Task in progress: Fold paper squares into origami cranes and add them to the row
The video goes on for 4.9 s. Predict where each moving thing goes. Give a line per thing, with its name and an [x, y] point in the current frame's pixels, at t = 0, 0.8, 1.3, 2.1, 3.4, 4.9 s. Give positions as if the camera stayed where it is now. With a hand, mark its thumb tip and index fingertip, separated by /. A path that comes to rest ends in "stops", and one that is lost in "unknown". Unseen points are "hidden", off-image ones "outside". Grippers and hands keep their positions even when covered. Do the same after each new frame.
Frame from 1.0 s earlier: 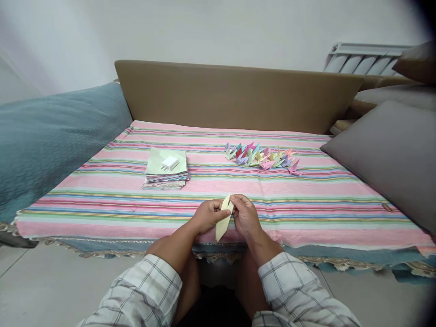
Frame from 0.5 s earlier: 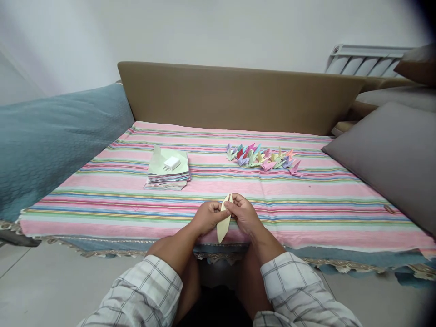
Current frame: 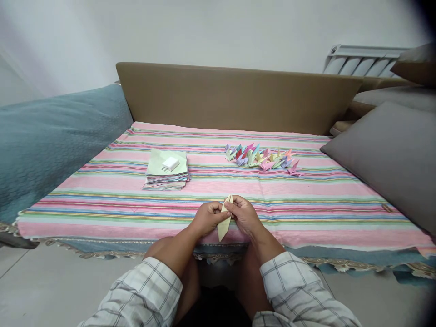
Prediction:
left hand: [231, 213]/[225, 216] [231, 213]/[223, 217] [232, 214]/[223, 218] [232, 216]/[223, 219] [232, 213]/[225, 218] [215, 211]/[223, 209]
right hand: [226, 203]/[226, 203] [228, 200]/[229, 204] [228, 200]/[226, 200] [233, 195]/[225, 199] [224, 202]/[225, 207] [222, 204]/[225, 192]

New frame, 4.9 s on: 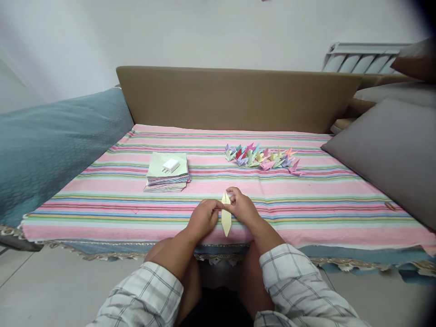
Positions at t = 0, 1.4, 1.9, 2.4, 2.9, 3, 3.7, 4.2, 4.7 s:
left hand: [216, 211]/[223, 209] [226, 215]/[228, 216] [226, 212]/[225, 218] [225, 210]/[223, 218] [224, 211]/[225, 209] [226, 211]/[229, 208] stops
right hand: [223, 205]/[225, 192] [233, 217]/[230, 216] [232, 212]/[233, 215] [231, 211]/[233, 215] [232, 210]/[234, 216] [232, 210]/[235, 216] [232, 210]/[233, 214] stops

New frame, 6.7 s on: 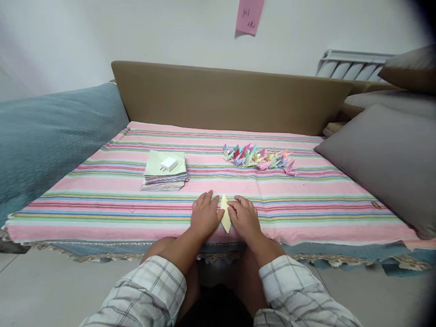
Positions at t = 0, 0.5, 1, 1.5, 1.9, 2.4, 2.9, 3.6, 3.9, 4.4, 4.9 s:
pale yellow folded origami paper: [225, 214] [225, 216] [222, 215] [231, 201] [222, 197] [219, 202] [224, 208] [224, 198] [223, 197] stops
left hand: [221, 210]/[219, 197] [222, 211]/[225, 199] [229, 212]/[218, 190] [229, 211]/[228, 207] [223, 206]/[223, 199] [219, 202]/[213, 201] [224, 208]/[223, 201] [224, 209]/[225, 207] [223, 206]/[223, 206] [224, 203]/[221, 204] [222, 202]/[214, 198]
right hand: [230, 208]/[227, 202] [229, 207]/[228, 199] [228, 205]/[227, 196] [237, 193]/[236, 200] [236, 196]/[231, 194] [228, 202]/[227, 200] [229, 203]/[226, 201] [227, 209]/[224, 208] [228, 206]/[227, 205] [225, 203]/[226, 207] [225, 202]/[231, 202]

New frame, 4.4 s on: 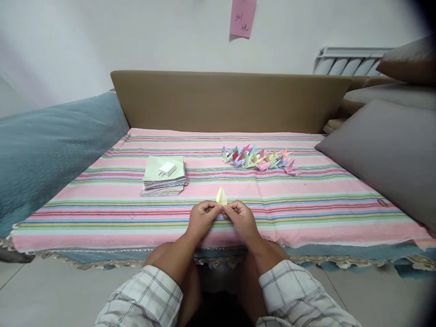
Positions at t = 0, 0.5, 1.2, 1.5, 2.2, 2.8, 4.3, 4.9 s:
pale yellow folded origami paper: [221, 199] [221, 198] [220, 200] [215, 203] [213, 204] [214, 211] [221, 200] [224, 203]
left hand: [223, 206]/[220, 208] [222, 206]/[214, 202] [222, 206]/[216, 197] [221, 206]/[218, 213] [218, 204]/[216, 212] [215, 201]/[214, 211] [223, 206]/[218, 210] [224, 210]/[222, 212]
right hand: [225, 206]/[226, 210] [224, 205]/[231, 205] [222, 207]/[222, 214] [219, 211]/[222, 219] [219, 211]/[220, 218] [218, 213]/[219, 217] [225, 207]/[223, 208] [227, 207]/[226, 210]

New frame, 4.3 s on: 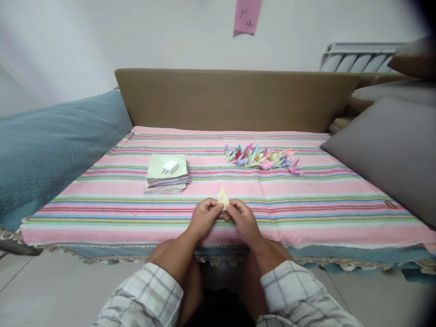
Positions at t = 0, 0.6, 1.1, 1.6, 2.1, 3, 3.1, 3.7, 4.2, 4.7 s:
pale yellow folded origami paper: [223, 199] [227, 201] [226, 203] [228, 202] [228, 202] [228, 207] [228, 207] [227, 206] [227, 206] [221, 214]
left hand: [225, 205]/[220, 208] [227, 208]/[224, 210] [227, 209]/[221, 210] [229, 211]/[224, 200] [228, 210]/[224, 208] [225, 206]/[222, 210] [225, 206]/[222, 210] stops
right hand: [228, 206]/[225, 207] [230, 206]/[228, 209] [229, 206]/[226, 208] [230, 206]/[228, 208] [228, 207]/[227, 205] [228, 209]/[227, 210] [228, 210]/[227, 210] [226, 210]/[225, 208] [225, 208]/[224, 209] [219, 215]/[226, 222]

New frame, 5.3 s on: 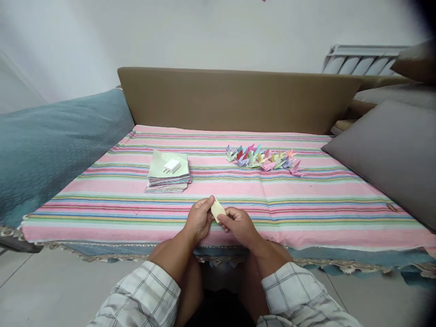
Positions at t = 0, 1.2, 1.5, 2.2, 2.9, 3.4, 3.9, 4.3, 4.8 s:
pale yellow folded origami paper: [217, 211] [225, 214] [225, 214] [227, 219] [225, 215] [222, 212] [221, 211] stops
left hand: [214, 195]/[215, 206] [230, 214]/[227, 219] [230, 213]/[227, 219] [233, 221]/[226, 225] [232, 214]/[227, 219] [229, 210]/[226, 214] [229, 210]/[225, 211] [226, 206]/[222, 209] [220, 202]/[220, 210]
right hand: [219, 215]/[222, 222] [229, 215]/[227, 197] [229, 215]/[228, 200] [233, 218]/[234, 215] [232, 211]/[229, 212] [231, 212]/[228, 211] [229, 212]/[230, 205] [226, 213]/[227, 205] [219, 215]/[220, 221]

